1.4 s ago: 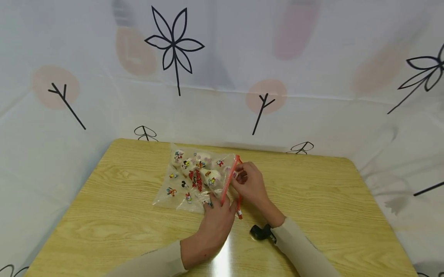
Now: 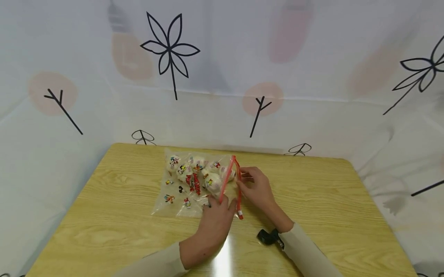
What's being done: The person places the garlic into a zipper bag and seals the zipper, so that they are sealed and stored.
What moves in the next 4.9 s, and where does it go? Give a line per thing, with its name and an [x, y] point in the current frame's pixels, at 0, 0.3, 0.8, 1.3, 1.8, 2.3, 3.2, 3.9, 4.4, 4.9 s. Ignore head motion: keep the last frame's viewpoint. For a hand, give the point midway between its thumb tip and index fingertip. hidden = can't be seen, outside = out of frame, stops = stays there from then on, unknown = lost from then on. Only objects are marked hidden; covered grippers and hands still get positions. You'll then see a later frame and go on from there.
left hand: [236, 207] [234, 206] [239, 203] [240, 208] [232, 221] [233, 225] [251, 233] [247, 219] stops
right hand: [245, 177] [251, 185] [252, 195] [250, 198] [248, 207] [247, 207] [246, 203] [246, 206] [248, 219] [246, 216]

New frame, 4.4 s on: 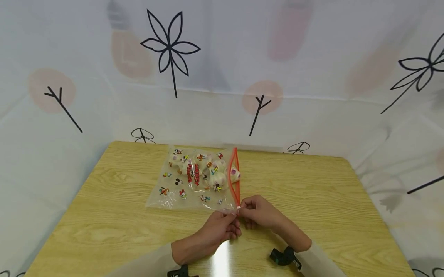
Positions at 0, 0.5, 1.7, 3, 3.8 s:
clear cartoon-printed zipper bag: [195, 178] [195, 178] [199, 179] [202, 178] [205, 179]
right hand: [246, 217] [245, 214] [244, 185] [247, 159] [247, 152]

